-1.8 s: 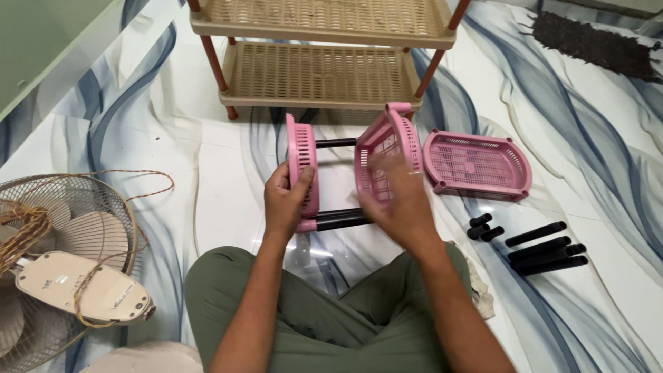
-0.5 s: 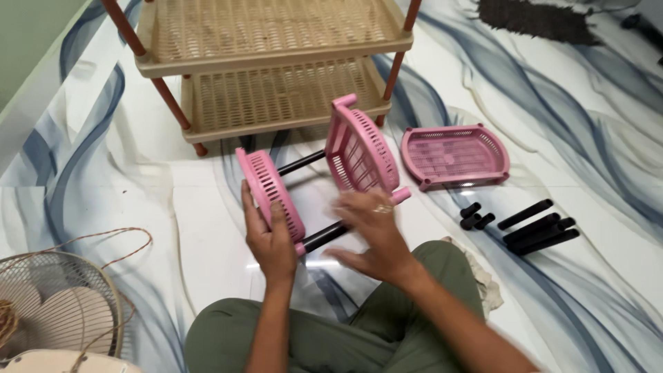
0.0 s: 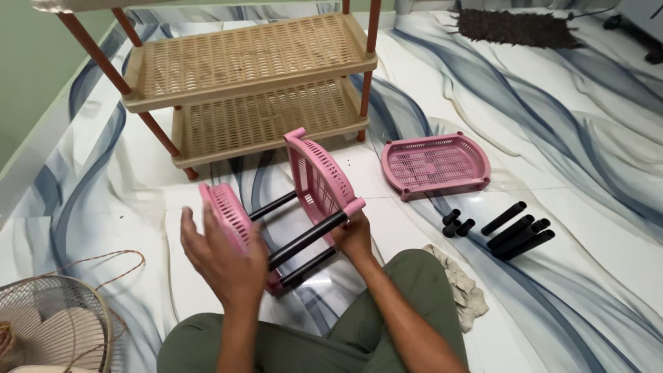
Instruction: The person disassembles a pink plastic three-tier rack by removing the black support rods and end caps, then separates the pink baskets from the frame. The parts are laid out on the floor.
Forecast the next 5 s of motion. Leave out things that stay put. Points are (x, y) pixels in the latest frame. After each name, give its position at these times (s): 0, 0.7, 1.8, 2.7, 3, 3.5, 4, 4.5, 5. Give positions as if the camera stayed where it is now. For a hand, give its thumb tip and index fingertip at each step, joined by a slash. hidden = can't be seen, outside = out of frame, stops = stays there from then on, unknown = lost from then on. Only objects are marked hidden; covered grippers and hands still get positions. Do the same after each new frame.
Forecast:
pink two-basket rack frame: (282, 210) (259, 221) (256, 225) (257, 224) (257, 217) (261, 216) (254, 223) (260, 218) (252, 226)
black support rod: (308, 239) (289, 236) (293, 240) (296, 238) (297, 233) (295, 232) (290, 248) (287, 261) (316, 249)
left hand: (254, 226)/(204, 205) (324, 225)/(310, 222) (327, 230)/(308, 209) (327, 224)/(314, 218) (328, 224)/(321, 216) (326, 227)/(323, 214) (317, 236)/(321, 214) (315, 241)/(317, 213) (314, 221)/(324, 205)
right hand: (321, 220)/(334, 209) (329, 225)/(342, 207) (324, 217)/(343, 203) (324, 215)/(342, 203) (324, 216)/(341, 202) (320, 222)/(340, 204) (318, 225)/(335, 210) (319, 220)/(337, 206) (317, 233)/(333, 210)

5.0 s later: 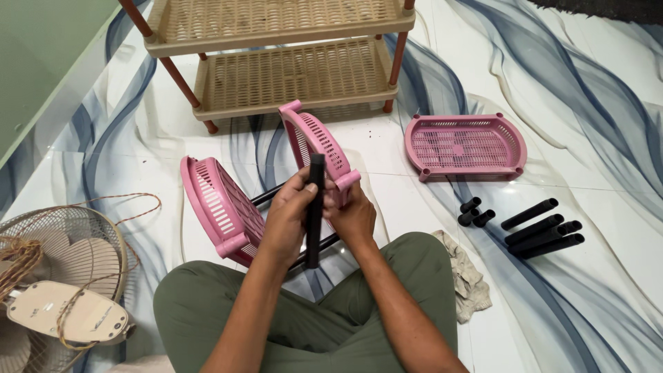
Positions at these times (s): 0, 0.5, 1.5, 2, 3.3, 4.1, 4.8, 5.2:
pink two-basket rack frame: (271, 189) (280, 195) (289, 199) stops
black support rod: (314, 211) (337, 218) (536, 284) (546, 265) (549, 253) (564, 243) stops
black support rod: (529, 213) (529, 213) (529, 213) (529, 213) (529, 213) (529, 213) (545, 275) (528, 285)
left hand: (315, 184)/(328, 170) (328, 195)/(318, 163) (514, 302)/(519, 270) (520, 274)/(515, 247) (517, 264)/(507, 240) (510, 258)/(499, 240) (490, 251)/(495, 241) (503, 262)/(503, 253)
right hand: (324, 200)/(343, 180) (349, 228)/(349, 206) (524, 285)/(538, 283) (529, 265)/(548, 268) (527, 255)/(546, 256) (564, 215)/(584, 207) (558, 275)/(583, 263) (521, 278)/(536, 275)

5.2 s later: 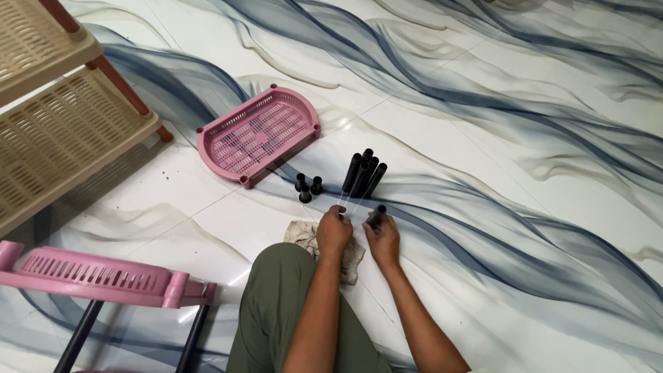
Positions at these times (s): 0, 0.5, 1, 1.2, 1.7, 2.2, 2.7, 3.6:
black support rod: (375, 218) (368, 187) stops
bunch of short black end caps: (308, 188) (308, 188) (308, 188) (308, 188) (308, 188) (311, 193) (338, 203) (341, 202)
left hand: (347, 219)/(342, 209) (352, 217)/(345, 210) (353, 217)/(344, 210) (348, 217)/(341, 212) (297, 191)/(278, 180) (317, 199)/(304, 184) (334, 209)/(334, 190) (338, 208)/(334, 185)
right hand: (364, 222)/(372, 212) (351, 206)/(362, 207) (352, 205)/(363, 206) (353, 209)/(365, 207) (315, 208)/(324, 181) (314, 204)/(314, 183) (338, 209)/(346, 200) (340, 213)/(346, 198)

